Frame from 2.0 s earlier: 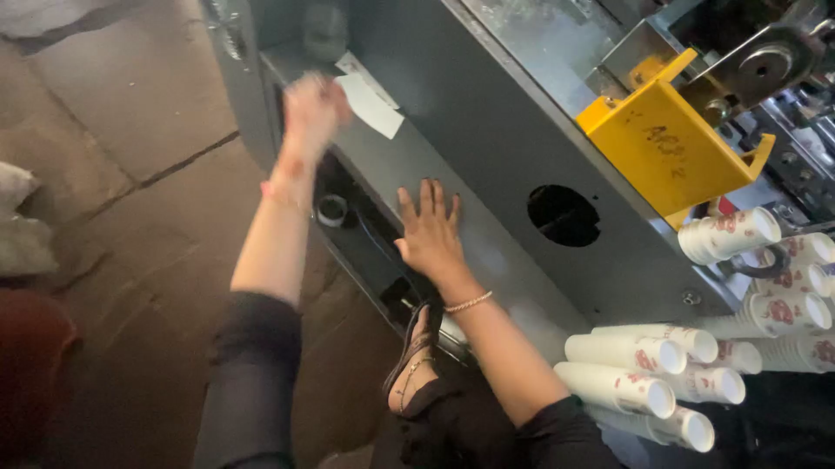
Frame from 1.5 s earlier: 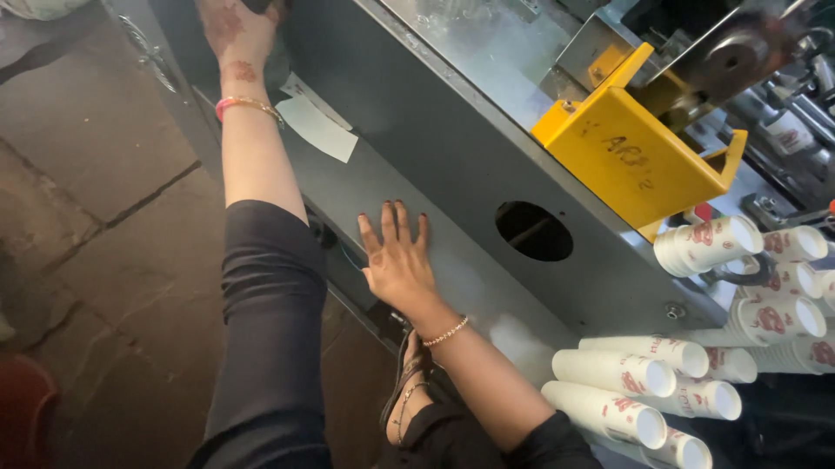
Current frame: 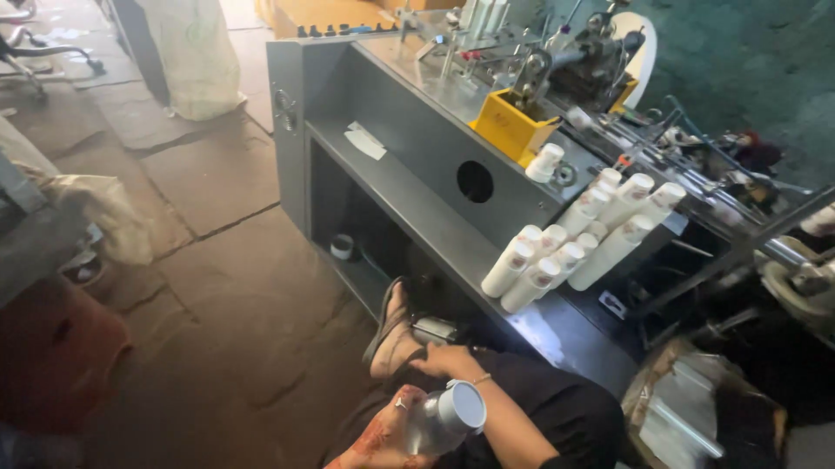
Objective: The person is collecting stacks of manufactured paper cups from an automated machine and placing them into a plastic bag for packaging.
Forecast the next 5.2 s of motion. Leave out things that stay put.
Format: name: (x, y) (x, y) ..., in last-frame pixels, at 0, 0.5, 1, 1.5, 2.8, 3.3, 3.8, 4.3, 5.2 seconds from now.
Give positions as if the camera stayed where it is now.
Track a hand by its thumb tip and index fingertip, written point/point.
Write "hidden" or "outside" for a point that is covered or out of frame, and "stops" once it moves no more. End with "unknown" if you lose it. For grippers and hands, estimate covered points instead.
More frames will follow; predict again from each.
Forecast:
clear plastic water bottle: (431, 425) (429, 401) (428, 322) (454, 314) (472, 332) (457, 312) (467, 313) (550, 272) (591, 287)
grey bottle cap with loop: (462, 405) (452, 377) (442, 306) (478, 290) (512, 312) (494, 293) (606, 261) (605, 227) (600, 230)
left hand: (429, 431)/(433, 412) (432, 431)/(420, 374) (439, 341)/(429, 299) (458, 343)/(445, 287) (470, 365)/(476, 302) (453, 341)/(453, 280) (457, 343)/(466, 283) (545, 306)/(578, 254) (589, 340)/(623, 274)
right hand: (411, 364)/(434, 347) (414, 372)/(432, 367) (433, 286)/(443, 291) (479, 272)/(475, 251) (546, 336)/(519, 338) (497, 321)/(489, 280) (594, 305)/(605, 288) (587, 261)/(608, 231) (586, 264)/(602, 232)

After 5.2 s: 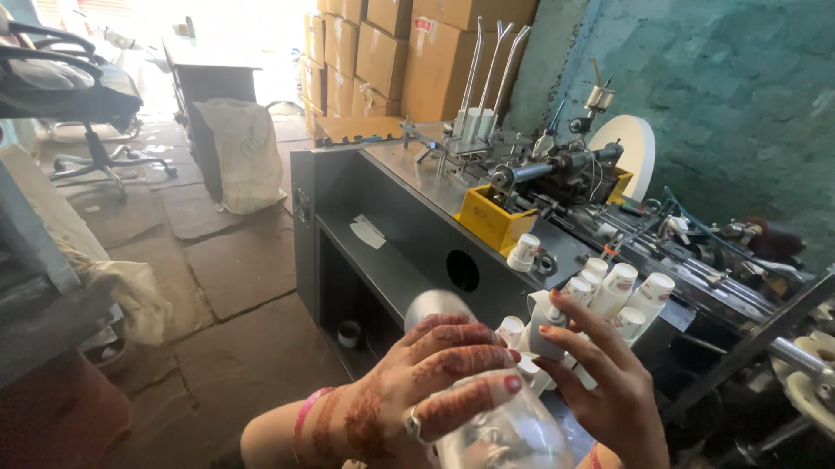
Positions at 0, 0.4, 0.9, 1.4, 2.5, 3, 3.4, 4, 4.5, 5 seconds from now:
clear plastic water bottle: (480, 397) (472, 409) (461, 398) (456, 375) (471, 386) (458, 388) (451, 384) (451, 370) (474, 338) (482, 306)
grey bottle cap with loop: (549, 324) (552, 327) (548, 331) (543, 326) (539, 325) (532, 327) (527, 331) (526, 326) (528, 305) (527, 287)
left hand: (492, 462)/(515, 385) (458, 464)/(475, 355) (453, 434)/(450, 339) (465, 416)/(478, 350) (487, 424)/(493, 354) (459, 431)/(445, 330) (448, 424)/(439, 329) (462, 407)/(452, 319) (481, 381)/(512, 368) (505, 405)/(519, 394)
right hand: (538, 362)/(548, 328) (541, 366)/(553, 332) (535, 368)/(549, 335) (534, 361)/(546, 330) (530, 367)/(534, 329) (524, 368)/(531, 331) (519, 369)/(527, 334) (520, 364)/(524, 329) (530, 359)/(530, 323) (520, 347)/(518, 304)

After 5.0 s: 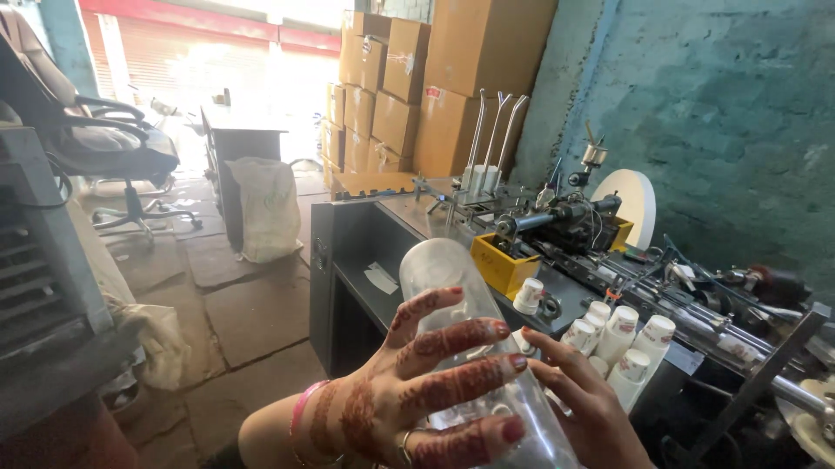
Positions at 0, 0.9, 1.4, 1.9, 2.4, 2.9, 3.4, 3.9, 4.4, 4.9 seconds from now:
clear plastic water bottle: (476, 358) (449, 442) (422, 451) (408, 436) (402, 415) (414, 389) (399, 288) (378, 276) (390, 279) (390, 279)
grey bottle cap with loop: (526, 343) (529, 451) (479, 466) (450, 435) (442, 428) (460, 418) (408, 272) hidden hidden hidden
left hand: (500, 451)/(507, 436) outside/(455, 416) outside/(440, 437) outside/(428, 428) outside/(420, 411) (428, 443)/(432, 389) (411, 329)/(384, 300) (360, 313)/(355, 292) (363, 304)/(363, 288) (396, 415)/(388, 424)
right hand: (522, 402)/(517, 358) outside/(545, 463) outside/(470, 444) outside/(442, 445) (447, 443)/(440, 416) (481, 436)/(491, 414) (499, 455)/(503, 437) outside outside/(509, 465) outside

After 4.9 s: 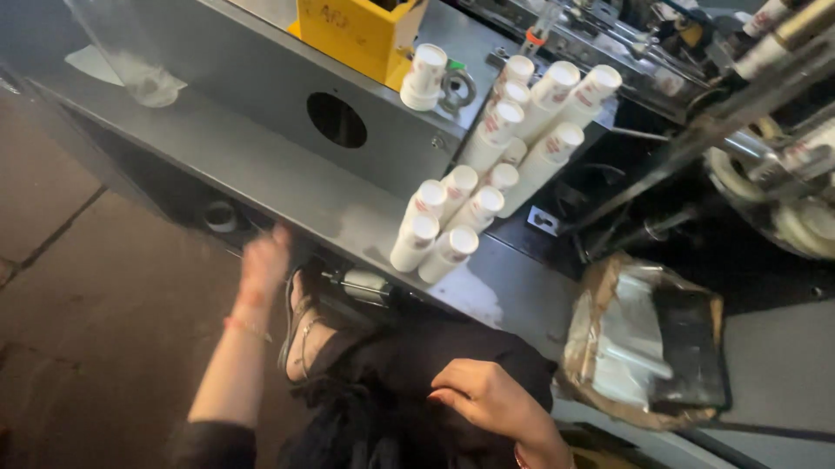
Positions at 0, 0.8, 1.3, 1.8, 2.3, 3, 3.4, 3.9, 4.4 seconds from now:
stack of printed paper cups: (540, 169) (540, 169) (540, 169) (543, 167) (518, 271) (530, 306) (548, 319) (531, 312) (536, 316)
left hand: (282, 233)/(278, 243) (389, 358)/(378, 337) (387, 362)/(375, 336) (382, 359)/(370, 333) (470, 322)/(461, 298) (523, 324)/(508, 291) (518, 330)/(503, 287) (514, 335)/(503, 290) (514, 334)/(504, 294)
right hand: (434, 399)/(438, 389) (464, 267)/(468, 257) (456, 262)/(460, 251) (539, 152)/(577, 146) (515, 262)/(552, 234) (518, 322)/(541, 286) (539, 334)/(564, 302) (541, 316)/(578, 294) (518, 330)/(546, 293)

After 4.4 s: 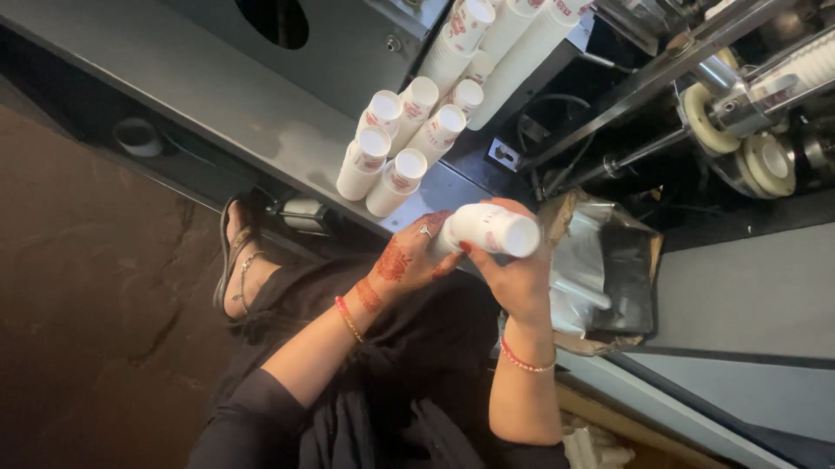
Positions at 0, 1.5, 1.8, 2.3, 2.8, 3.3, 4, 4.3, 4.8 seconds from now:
stack of printed paper cups: (480, 231) (427, 201) (416, 187) (415, 186) (423, 142) stops
tall stack of printed paper cups: (528, 59) (528, 59) (528, 59) (528, 59) (528, 59) (565, 6) (497, 171) (493, 170) (507, 168)
left hand: (459, 253)/(451, 212) (400, 234)/(392, 238) (406, 220)/(401, 229) (418, 220)/(418, 242) (439, 231)/(426, 239) (452, 222)/(449, 222) (402, 236)/(399, 241) (411, 222)/(404, 232) (428, 217)/(422, 241)
right hand: (461, 245)/(492, 207) (434, 223)/(449, 184) (432, 217)/(444, 175) (430, 213)/(447, 176) outside (522, 49)/(561, 6) (441, 200)/(457, 172) (437, 201)/(454, 171) (448, 196)/(466, 167)

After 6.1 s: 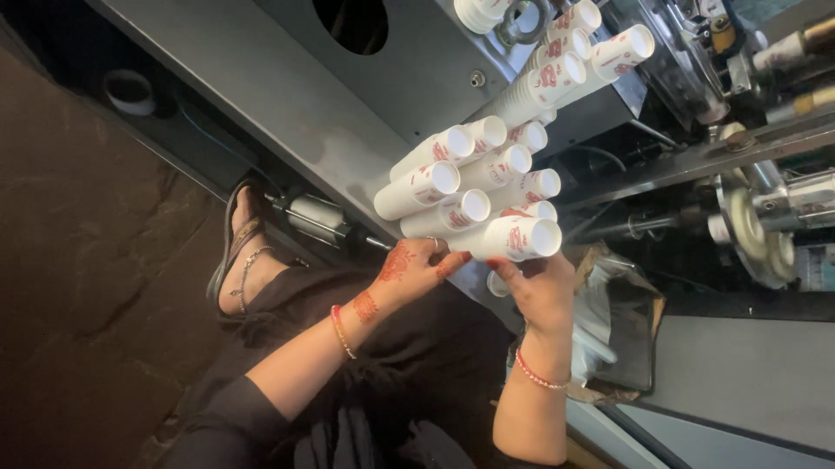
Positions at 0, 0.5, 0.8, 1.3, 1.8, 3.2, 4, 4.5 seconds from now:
tall stack of printed paper cups: (506, 240) (501, 243) (527, 245) (542, 236) (541, 224) (541, 224) (541, 224) hidden
single paper cup: (498, 283) (498, 283) (498, 283) (498, 283) (520, 273) hidden hidden hidden
long stack of white paper cups: hidden hidden hidden hidden outside outside (697, 206) (578, 231)
left hand: (465, 257)/(444, 262) (472, 270)/(450, 277) (472, 264)/(453, 289) (433, 324)/(430, 318) (413, 315)/(415, 305) (465, 246)/(466, 243) (388, 259)/(390, 267) (519, 164)/(554, 147)
right hand: (489, 259)/(512, 219) (486, 261)/(505, 230) (500, 257)/(528, 226) (517, 241)/(540, 232) (511, 278)/(538, 271) outside unknown

